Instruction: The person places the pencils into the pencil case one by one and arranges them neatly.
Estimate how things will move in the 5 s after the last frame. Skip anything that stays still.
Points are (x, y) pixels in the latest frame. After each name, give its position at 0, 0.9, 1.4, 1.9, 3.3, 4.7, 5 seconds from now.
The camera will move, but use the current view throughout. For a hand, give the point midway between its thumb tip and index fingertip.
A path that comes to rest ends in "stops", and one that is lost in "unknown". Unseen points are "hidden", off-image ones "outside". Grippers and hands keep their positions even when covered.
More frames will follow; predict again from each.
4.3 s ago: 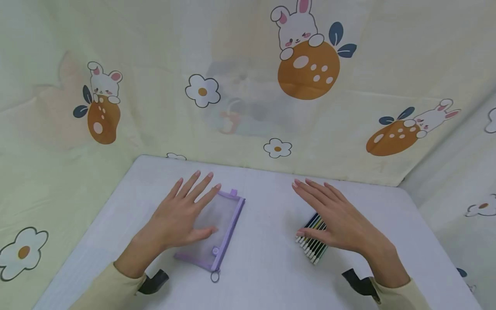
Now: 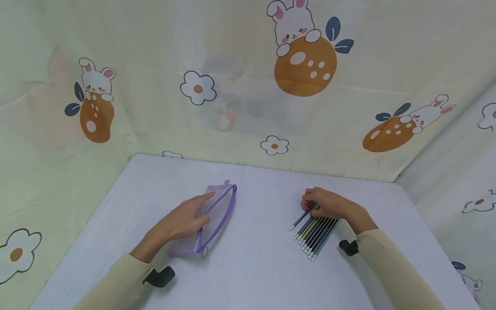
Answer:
dark blue patterned pencil: (305, 214) (306, 213) (301, 210) (299, 203) (281, 195) (236, 200) (229, 202)
right hand: (314, 211) (313, 209) (311, 206) (311, 199) (295, 189) (254, 189) (247, 191)

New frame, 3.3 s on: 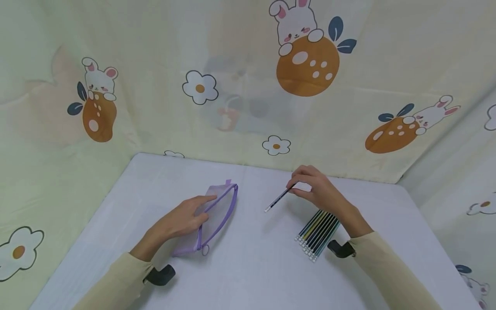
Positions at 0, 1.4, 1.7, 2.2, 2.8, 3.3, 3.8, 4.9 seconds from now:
dark blue patterned pencil: (282, 195) (237, 200) (230, 202) (217, 212) (211, 217) hidden hidden hidden
left hand: (221, 203) (215, 203) (215, 203) (214, 203) (214, 203) (210, 202) stops
right hand: (296, 189) (255, 190) (248, 191) (239, 197) (230, 203) (230, 200) (247, 199) (303, 205)

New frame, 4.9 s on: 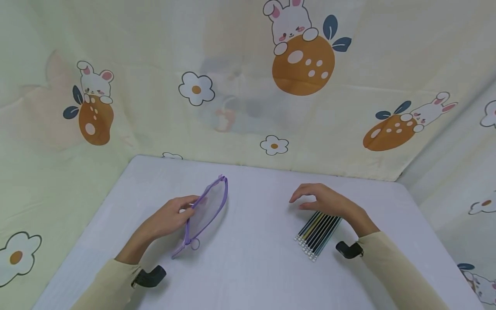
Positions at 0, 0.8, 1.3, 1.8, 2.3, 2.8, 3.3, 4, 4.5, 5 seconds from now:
dark navy pencil: (310, 220) (310, 220) (310, 217) (307, 215) (307, 217) (306, 215) (305, 213) (298, 208) (289, 202) (281, 199)
right hand: (301, 204) (316, 206) (318, 206) (319, 207) (318, 209) (320, 208) (318, 205) (313, 201) (306, 195) (299, 191)

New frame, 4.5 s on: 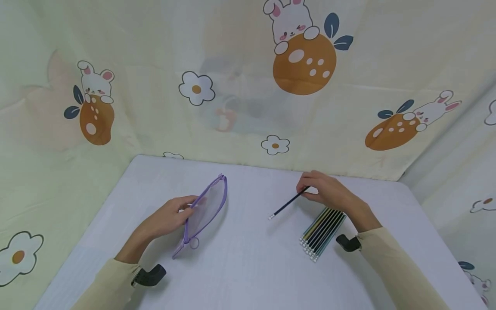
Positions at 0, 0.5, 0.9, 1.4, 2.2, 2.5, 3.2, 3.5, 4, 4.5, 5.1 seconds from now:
dark navy pencil: (290, 201) (282, 199) (272, 196) (260, 196) (239, 197) (229, 199) (216, 204) (210, 208) (205, 214) hidden hidden
right hand: (307, 195) (300, 191) (290, 188) (279, 186) (261, 185) (252, 184) (237, 188) (231, 194) (225, 198) (238, 193) (265, 198)

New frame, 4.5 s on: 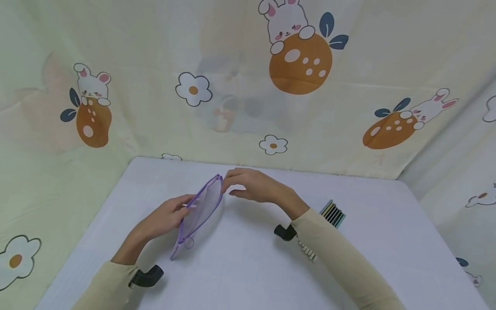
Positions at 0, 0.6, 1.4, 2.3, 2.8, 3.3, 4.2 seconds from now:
right hand: (236, 194) (263, 198) (293, 202) (320, 206) (322, 207) (325, 208) (326, 208)

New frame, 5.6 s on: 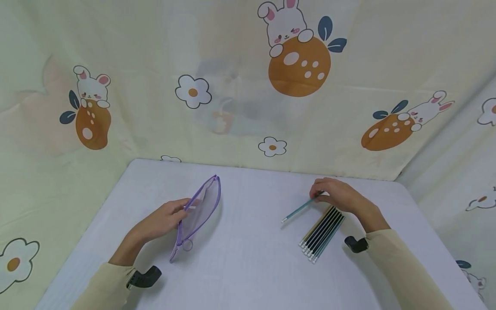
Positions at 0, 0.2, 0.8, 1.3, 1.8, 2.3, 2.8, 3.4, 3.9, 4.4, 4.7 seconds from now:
teal pencil: (303, 206) (300, 204) (289, 197) (277, 194) (260, 193) (245, 195) (233, 197) (215, 202) (206, 210) (200, 215) hidden
right hand: (320, 200) (317, 198) (306, 191) (296, 188) (281, 186) (267, 184) (255, 183) (238, 185) (225, 195) (220, 199) (226, 195)

